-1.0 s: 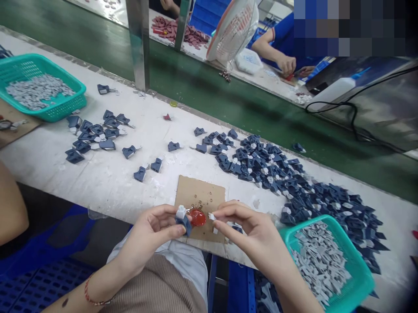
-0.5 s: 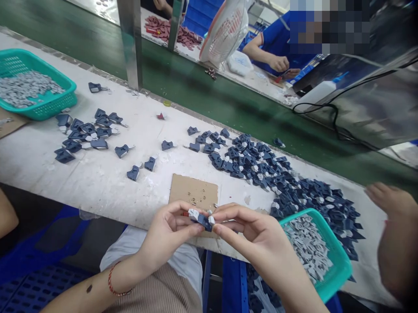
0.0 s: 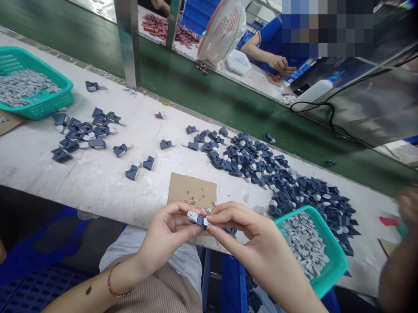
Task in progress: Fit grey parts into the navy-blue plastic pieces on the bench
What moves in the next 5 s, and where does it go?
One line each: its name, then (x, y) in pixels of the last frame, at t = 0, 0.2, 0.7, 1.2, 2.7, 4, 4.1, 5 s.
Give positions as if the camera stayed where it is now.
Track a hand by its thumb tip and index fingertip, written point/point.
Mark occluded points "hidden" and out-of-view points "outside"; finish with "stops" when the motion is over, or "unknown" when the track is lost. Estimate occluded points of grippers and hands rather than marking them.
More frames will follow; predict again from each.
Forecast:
navy plastic piece with grey tip: (199, 220) (199, 221) (203, 223) (206, 225) (206, 222) (185, 86) (187, 90) (119, 62)
small grey insert: (206, 223) (206, 224) (212, 227) (215, 230) (212, 220) hidden hidden hidden
navy plastic piece with grey tip: hidden hidden hidden hidden hidden (203, 106) (203, 106) (213, 98)
left hand: (206, 226)/(199, 215) (206, 228)/(200, 215) (210, 231)/(203, 219) (212, 234)/(211, 219) (210, 220)/(212, 208) (185, 91)/(180, 91) (187, 92)/(181, 91) (213, 102)/(211, 103)
right hand: (209, 223)/(206, 225) (208, 225)/(208, 227) (214, 226)/(211, 221) (216, 233)/(214, 226) (228, 241)/(236, 223) unknown

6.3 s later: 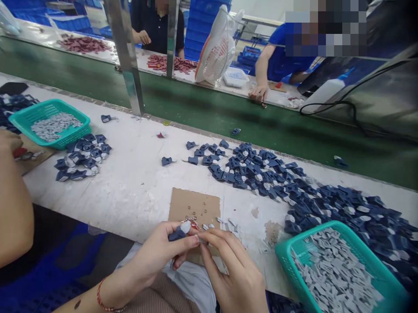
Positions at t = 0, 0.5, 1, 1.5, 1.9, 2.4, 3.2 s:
navy plastic piece with grey tip: (179, 232) (174, 236) (163, 231) (185, 231) (196, 232) (192, 234) (198, 239)
small grey insert: (198, 237) (193, 242) (193, 229) (204, 229) (203, 234) (198, 236) hidden
left hand: (203, 234)/(199, 242) (184, 232)/(187, 242) (170, 230)/(172, 233) (187, 235)/(186, 222) (199, 238)/(195, 228) (196, 237)/(194, 229) (205, 248)/(200, 235)
right hand: (206, 245)/(199, 236) (199, 246)/(195, 243) (196, 230)/(192, 233) (205, 230)/(208, 230) (203, 236)/(203, 235) (201, 237)/(200, 241) (200, 228)/(194, 228)

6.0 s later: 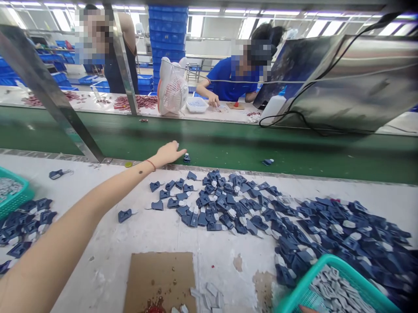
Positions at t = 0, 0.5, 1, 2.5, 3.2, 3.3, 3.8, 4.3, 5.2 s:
navy plastic piece with grey tip: (187, 157) (170, 170) (124, 218) outside outside outside outside (66, 256) hidden
left hand: (183, 151)/(177, 149) (177, 173)/(173, 173) (126, 206)/(128, 215) outside outside outside outside/(110, 292) (63, 253)/(68, 246) (135, 185)/(137, 182)

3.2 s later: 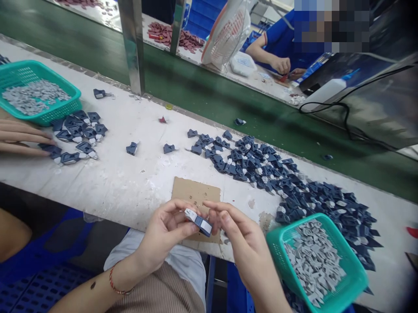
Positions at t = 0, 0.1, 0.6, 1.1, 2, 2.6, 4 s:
navy plastic piece with grey tip: (199, 222) (201, 223) (186, 204) (130, 165) hidden hidden (127, 166)
small grey insert: (206, 227) (207, 228) (190, 209) hidden hidden hidden hidden
navy plastic piece with grey tip: (240, 122) (240, 122) (240, 122) (240, 122) (240, 122) (221, 96) (230, 216)
left hand: (202, 223)/(196, 213) (205, 225)/(197, 214) (186, 202)/(179, 191) (133, 160)/(131, 158) (185, 126)/(182, 125) (207, 106)/(200, 105) (185, 195)/(184, 190)
right hand: (216, 210)/(203, 204) (211, 208)/(198, 203) (233, 210)/(209, 206) unknown

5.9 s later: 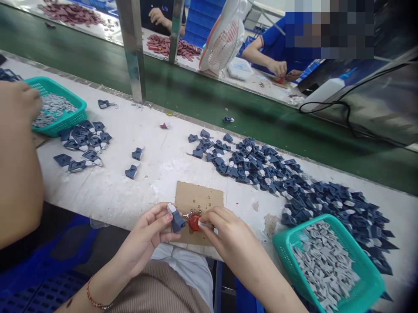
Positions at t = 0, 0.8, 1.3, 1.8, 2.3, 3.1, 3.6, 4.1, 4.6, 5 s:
navy plastic piece with grey tip: (176, 219) (179, 220) (193, 223) (194, 223) (199, 219) (151, 138) (140, 136) stops
small grey insert: (201, 223) (215, 223) (201, 226) (199, 226) hidden hidden hidden hidden hidden hidden
navy plastic piece with grey tip: (229, 120) (229, 120) (229, 120) (229, 120) (229, 120) (229, 120) (229, 120) (233, 89) (236, 154) (214, 236)
left hand: (175, 212)/(177, 208) (181, 203)/(187, 206) (194, 211)/(202, 216) (195, 212)/(204, 218) (198, 202)/(207, 210) (158, 138)/(160, 138) (171, 99)/(172, 96) (183, 97)/(176, 95) (206, 156)/(193, 147) (254, 239)/(243, 238)
right hand: (203, 223)/(201, 228) (215, 222)/(214, 221) (201, 226)/(199, 227) (198, 224)/(203, 225) (203, 209)/(195, 208) unknown

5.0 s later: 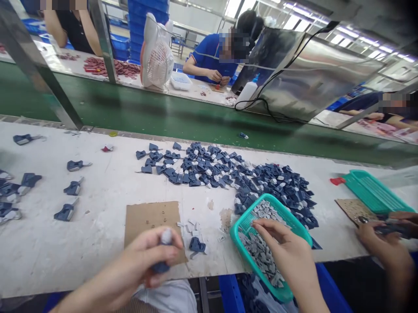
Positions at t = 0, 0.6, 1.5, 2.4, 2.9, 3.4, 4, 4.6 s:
navy plastic piece with grey tip: (163, 253) (194, 267) (155, 269) (96, 269) (111, 258) (149, 252) (145, 261) (144, 262)
small grey insert: (252, 223) (215, 259) (179, 268) (149, 246) (151, 240) (154, 251) (148, 263) (150, 264)
left hand: (181, 249)/(177, 249) (215, 254)/(207, 266) (179, 265)/(181, 259) (104, 259)/(118, 241) (119, 259)/(126, 240) (152, 258)/(150, 245) (150, 267)/(148, 253) (151, 268)/(145, 253)
right hand: (257, 223)/(255, 224) (223, 263)/(222, 268) (186, 271)/(181, 270) (153, 246)/(152, 249) (150, 241)/(155, 241) (154, 252)/(158, 251) (151, 262)/(152, 267) (148, 268)/(152, 262)

